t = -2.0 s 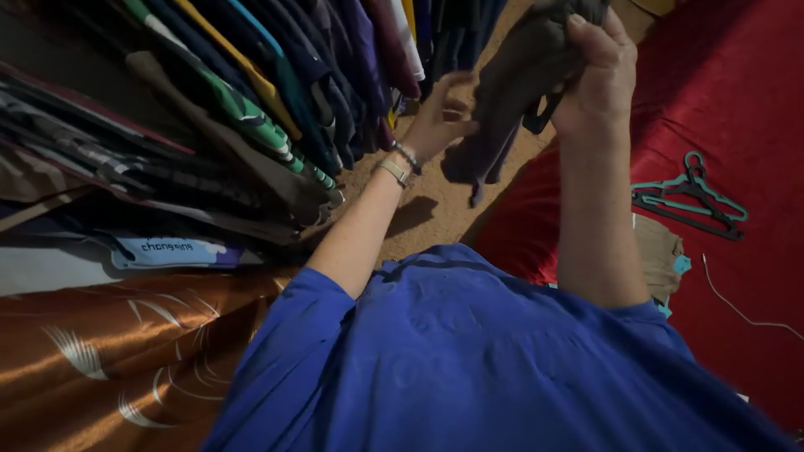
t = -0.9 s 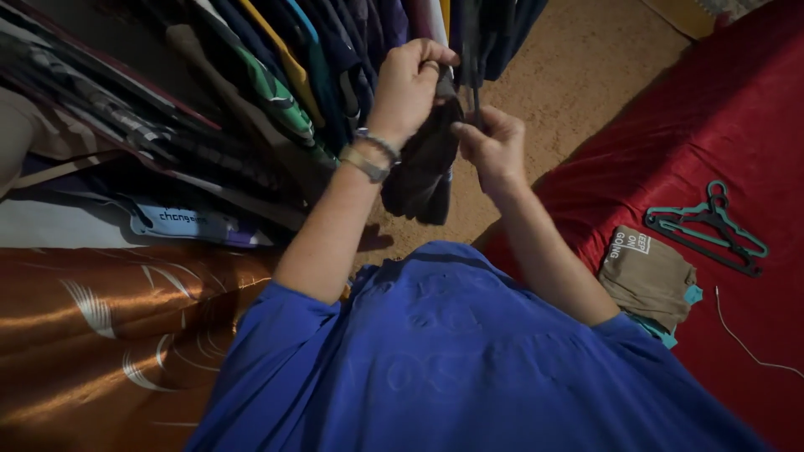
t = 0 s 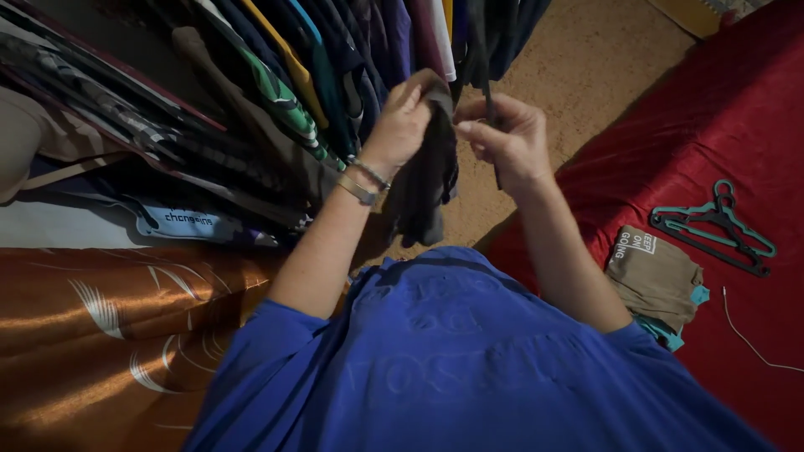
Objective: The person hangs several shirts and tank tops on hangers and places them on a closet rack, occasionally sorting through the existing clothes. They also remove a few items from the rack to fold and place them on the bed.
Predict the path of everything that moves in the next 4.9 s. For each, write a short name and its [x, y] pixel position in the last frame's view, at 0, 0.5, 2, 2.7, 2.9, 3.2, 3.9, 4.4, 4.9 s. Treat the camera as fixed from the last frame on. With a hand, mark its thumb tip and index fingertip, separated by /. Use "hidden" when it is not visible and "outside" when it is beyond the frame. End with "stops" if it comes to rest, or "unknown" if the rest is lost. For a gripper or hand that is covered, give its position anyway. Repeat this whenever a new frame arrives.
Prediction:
dark gray shirt: [427, 163] [420, 163] [422, 148] [399, 186] [412, 204] [415, 214] [338, 205] [275, 143] [243, 129]
black plastic hanger: [487, 63] [471, 75] [531, 28] [434, 171] [419, 181] [399, 188] [218, 125] [101, 22] [108, 27]
left hand: [434, 95]/[445, 86] [436, 97]/[446, 96] [404, 81]/[444, 35] [282, 159]/[298, 135] [314, 183]/[324, 154] [307, 144]/[309, 140] [157, 93]/[131, 74] [197, 138]/[179, 109] [292, 193]/[292, 191]
right hand: [464, 125]/[464, 115] [463, 129]/[455, 124] [544, 30]/[531, 19] [461, 176]/[458, 183] [439, 199]/[441, 203] [418, 214]/[414, 214] [261, 161]/[230, 114] [156, 51]/[127, 15] [143, 44]/[119, 6]

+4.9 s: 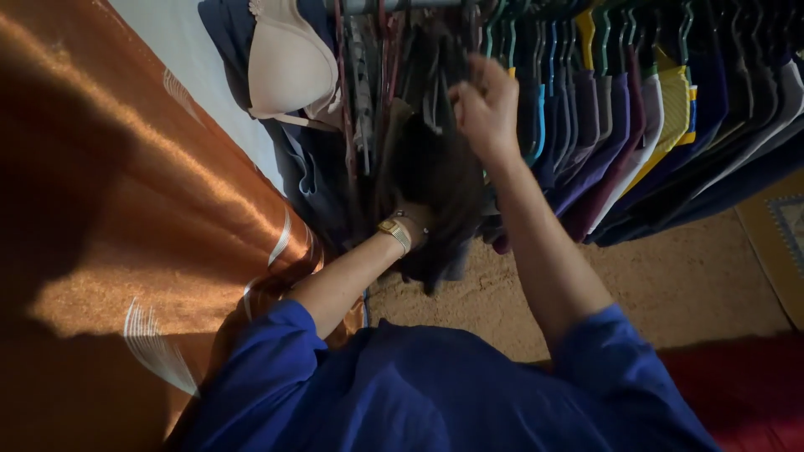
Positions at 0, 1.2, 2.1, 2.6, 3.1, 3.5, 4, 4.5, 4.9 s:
dark gray shirt: [437, 163] outside stops
left hand: [427, 229]/[425, 226] [495, 278]/[500, 260] outside outside outside [673, 425]/[681, 444] outside [593, 383]/[587, 399] [637, 390]/[659, 378]
right hand: [463, 87]/[468, 55] [508, 218]/[522, 184] outside outside outside outside outside outside outside

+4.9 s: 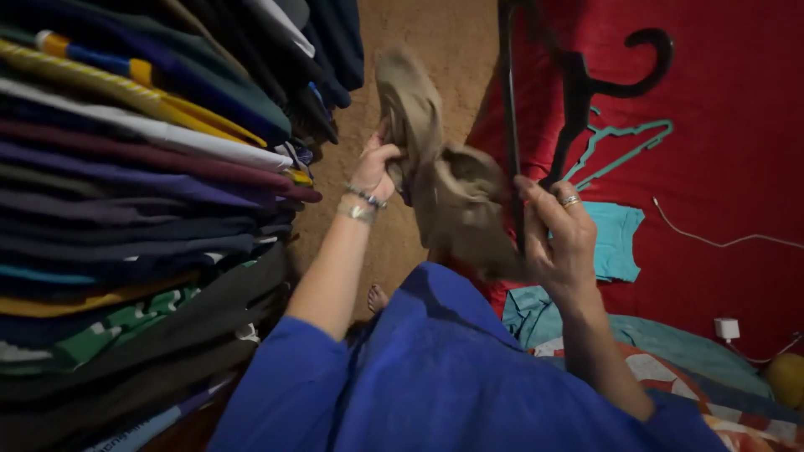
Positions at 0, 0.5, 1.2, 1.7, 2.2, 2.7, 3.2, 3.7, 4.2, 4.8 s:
tan printed shirt: [442, 176] [345, 246] [233, 345] [232, 299] [156, 339] [336, 270] [296, 292] [247, 328] [244, 311] [210, 377]
black plastic hanger: [559, 88] [496, 42] [297, 90] [409, 38] [310, 79] [331, 98] [346, 113] [293, 130] [332, 103] [300, 130]
left hand: [397, 147]/[405, 117] [350, 190]/[361, 172] [279, 218]/[285, 195] [179, 198]/[197, 180] [226, 223]/[241, 193] [324, 237]/[324, 225] [328, 256]/[330, 228] [298, 219]/[298, 198] [226, 223]/[243, 220] [255, 226]/[269, 222]
right hand: [529, 211]/[523, 184] [458, 178]/[456, 139] [298, 206]/[313, 213] [374, 101]/[388, 134] [277, 182]/[301, 194] [376, 161]/[373, 149] [358, 207]/[341, 200] [304, 233]/[301, 220] [343, 219]/[342, 212] [302, 228]/[300, 222]

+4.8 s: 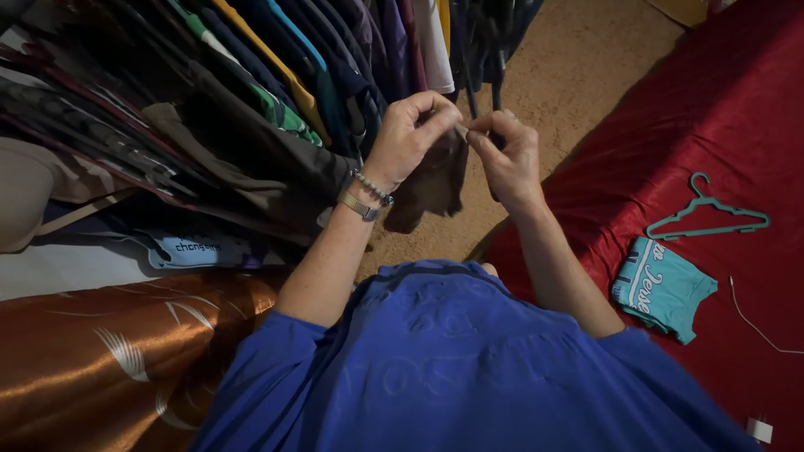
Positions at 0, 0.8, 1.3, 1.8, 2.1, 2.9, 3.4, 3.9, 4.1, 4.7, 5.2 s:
tan printed shirt: [433, 173] [436, 177] [414, 148] [423, 241] [369, 251] [242, 180] [252, 196] [268, 193] [249, 192] [192, 190] [192, 190]
black plastic hanger: [487, 69] [499, 100] [477, 109] [417, 180] [362, 186] [101, 76] [113, 69] [102, 41] hidden hidden hidden
left hand: [452, 111]/[458, 116] [426, 151]/[439, 102] [386, 105]/[406, 55] [362, 179]/[373, 167] [207, 107]/[212, 92] [102, 102]/[152, 83] [118, 112]/[161, 100] [205, 151]/[212, 131] [289, 173]/[295, 165] [425, 227]/[426, 212] [605, 312]/[613, 292]
right hand: [471, 136]/[470, 131] [505, 127]/[535, 54] [498, 137]/[487, 96] [419, 205]/[405, 186] [374, 226]/[332, 173] [131, 98]/[117, 87] [153, 122]/[142, 116] [112, 57]/[99, 25] [146, 82]/[142, 33] [407, 200]/[411, 203] [627, 297]/[638, 304]

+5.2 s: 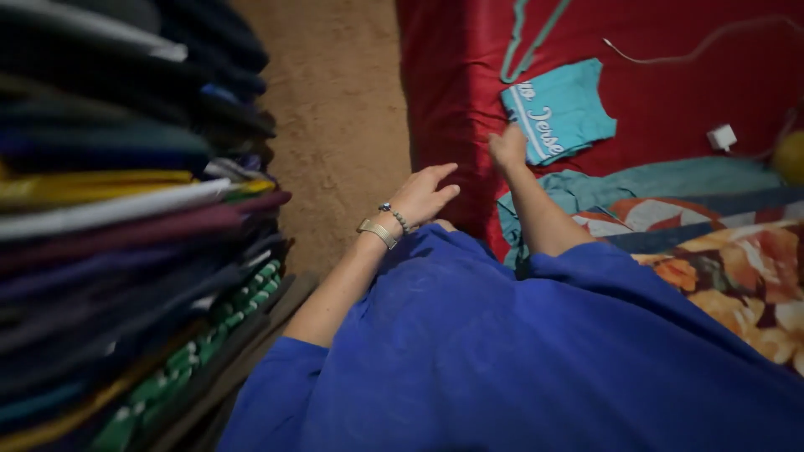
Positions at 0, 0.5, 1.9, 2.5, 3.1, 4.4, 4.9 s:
teal plastic hanger: [530, 31] [530, 31] [450, 24] [206, 99] [258, 44] [199, 281] [141, 277]
turquoise printed tank top: [559, 113] [553, 107] [353, 96] [265, 217] [229, 215] [193, 408] [292, 305]
left hand: [454, 189]/[451, 163] [486, 155]/[483, 137] [340, 84]/[337, 75] [230, 209]/[216, 187] [155, 337]/[182, 285] outside [174, 408]/[165, 382]
right hand: [489, 136]/[503, 133] [553, 127]/[563, 121] [463, 85]/[465, 60] [272, 177]/[264, 175] [254, 131]/[271, 144] [206, 298]/[210, 293] [159, 328]/[183, 313]

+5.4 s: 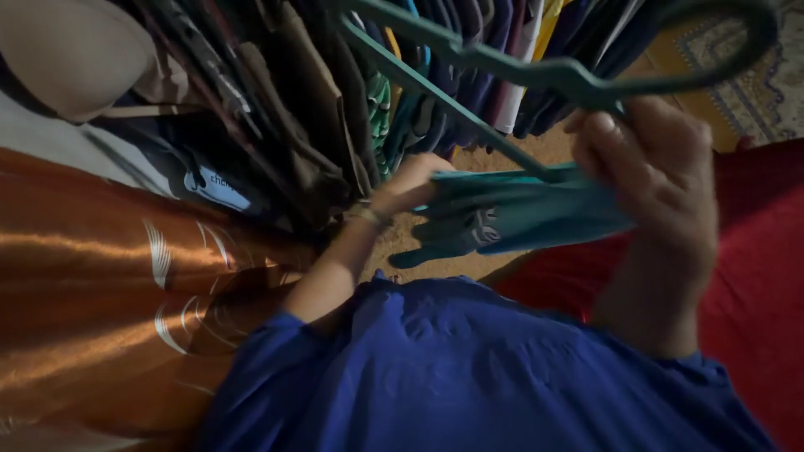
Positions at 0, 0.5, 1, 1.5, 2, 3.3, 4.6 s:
teal plastic hanger: [540, 88] [508, 107] [539, 150] [492, 173] [523, 71] outside outside
turquoise printed tank top: [515, 213] [528, 227] [533, 213] [495, 225] [459, 202] [287, 39] [300, 119]
left hand: [452, 183]/[460, 183] [517, 206]/[521, 201] [416, 138]/[429, 130] [469, 155]/[475, 143] [282, 27]/outside [306, 116]/[297, 83] outside
right hand: [607, 116]/[578, 126] [563, 131]/[550, 142] [589, 184]/[584, 174] [508, 190]/[505, 198] [563, 127]/[514, 87] outside outside

